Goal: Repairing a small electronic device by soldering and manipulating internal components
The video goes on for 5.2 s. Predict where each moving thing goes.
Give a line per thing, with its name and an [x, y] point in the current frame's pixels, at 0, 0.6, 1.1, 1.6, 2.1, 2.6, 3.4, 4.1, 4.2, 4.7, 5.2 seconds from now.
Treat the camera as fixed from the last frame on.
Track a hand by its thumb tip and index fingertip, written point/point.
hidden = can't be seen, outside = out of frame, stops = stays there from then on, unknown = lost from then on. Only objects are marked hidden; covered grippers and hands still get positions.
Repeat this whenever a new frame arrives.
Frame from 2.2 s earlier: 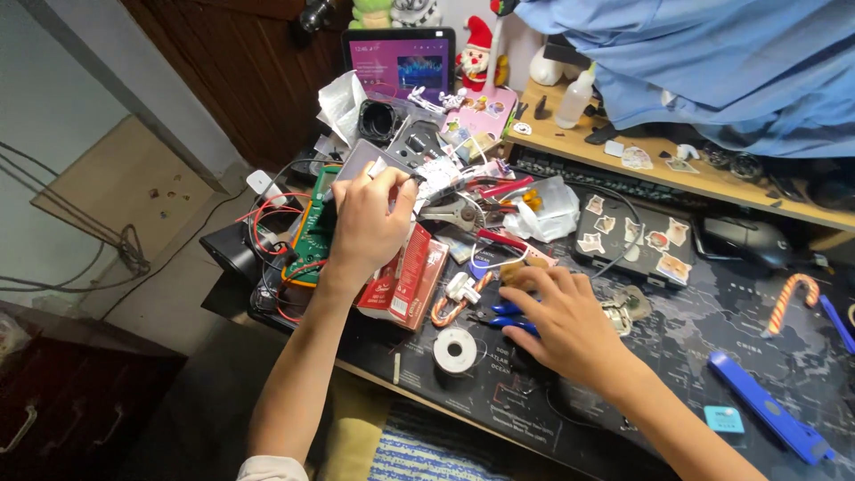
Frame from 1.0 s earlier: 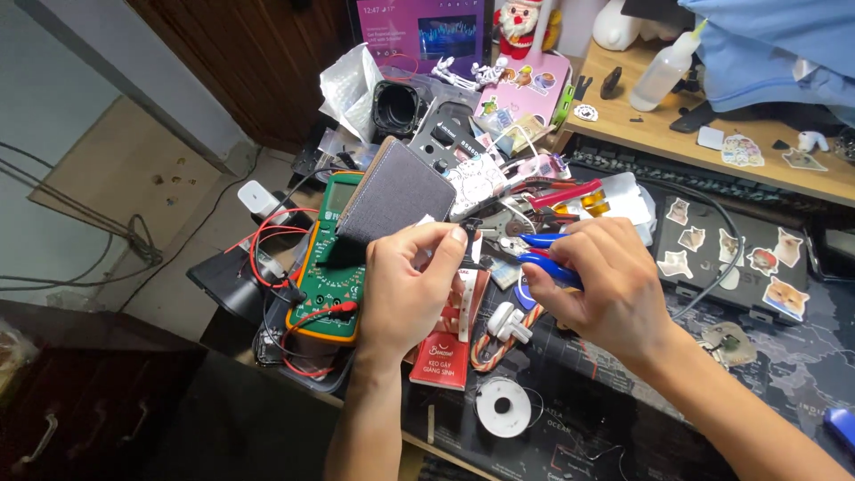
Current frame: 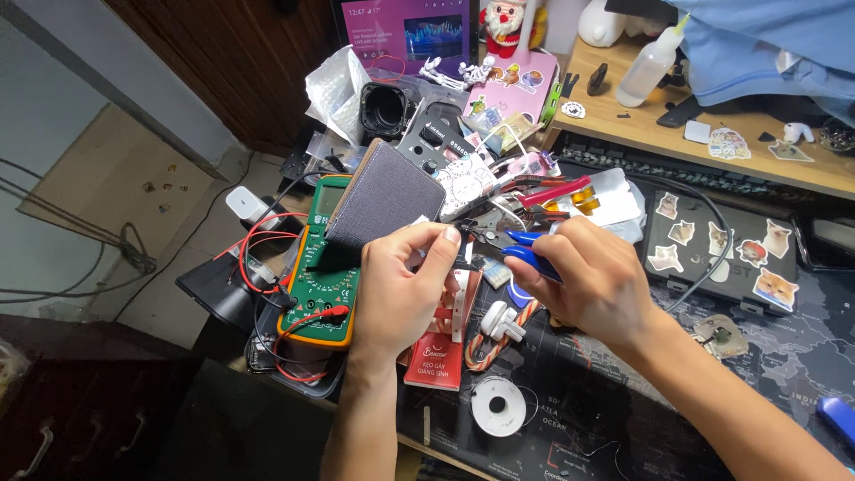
right hand: [514, 262]/[539, 255] [521, 254]/[530, 256] [514, 257]/[544, 254] [512, 257]/[547, 253] [514, 257]/[545, 252] [512, 255]/[544, 252] [519, 263]/[532, 260] [514, 264]/[514, 233] [513, 266]/[514, 235] [512, 269]/[512, 236] [517, 258]/[548, 252]

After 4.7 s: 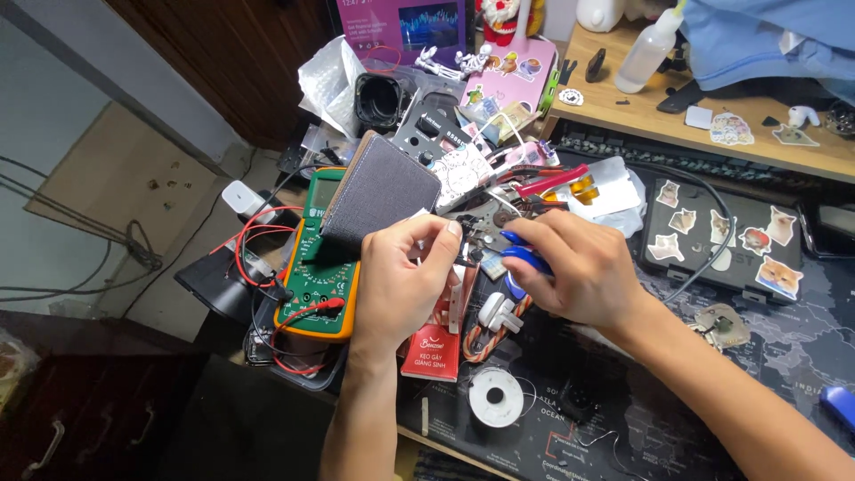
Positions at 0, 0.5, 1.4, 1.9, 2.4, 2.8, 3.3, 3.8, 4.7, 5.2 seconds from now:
blue-handled flush cutters: [514, 247] [523, 236] [519, 230] [517, 229] [516, 234] [517, 239] [522, 240] [533, 233] [524, 237] [523, 247]
small white electronic part: [444, 223] [444, 222] [446, 222] [446, 222] [447, 221] [451, 221] [449, 219] [449, 223] [416, 218] [439, 228]
left hand: [453, 226]/[467, 248] [454, 226]/[469, 250] [457, 225]/[475, 242] [453, 220]/[473, 234] [457, 220]/[476, 240] [461, 222]/[476, 244] [454, 220]/[468, 248] [454, 227]/[467, 256] [452, 223]/[466, 215] [490, 254]/[496, 227]
right hand: [508, 259]/[509, 226] [513, 249]/[545, 242] [508, 239]/[548, 246] [504, 241]/[546, 245] [502, 248]/[526, 210] [507, 254]/[527, 225] [511, 256]/[531, 227] [518, 246]/[535, 221] [510, 252]/[533, 218] [505, 263]/[536, 228]

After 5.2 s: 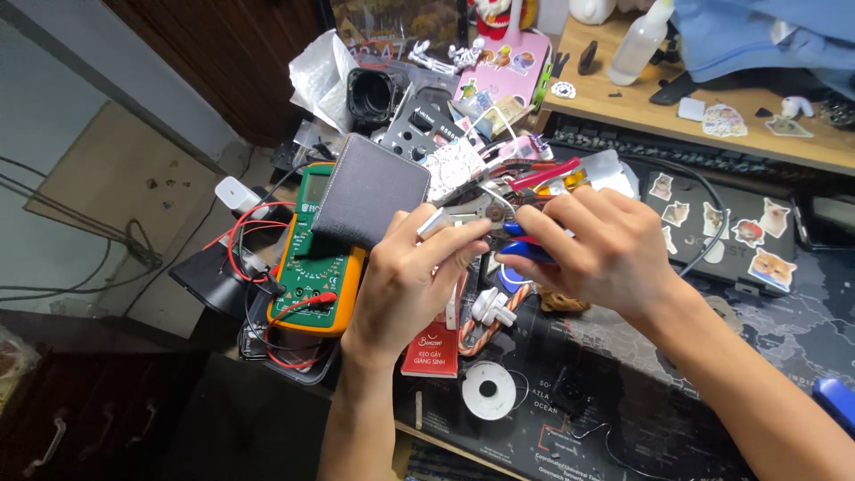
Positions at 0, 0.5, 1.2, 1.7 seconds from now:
blue-handled flush cutters: [516, 240] [514, 245] [512, 262] [533, 293]
small white electronic part: [432, 222] [402, 214] [395, 207] [372, 225]
left hand: [482, 247]/[489, 220] [468, 225]/[461, 229] [450, 209]/[446, 234] [428, 227]/[424, 253]
right hand: [498, 256]/[529, 221] [504, 251]/[502, 226] [508, 271]/[513, 269] [514, 309]/[540, 319]

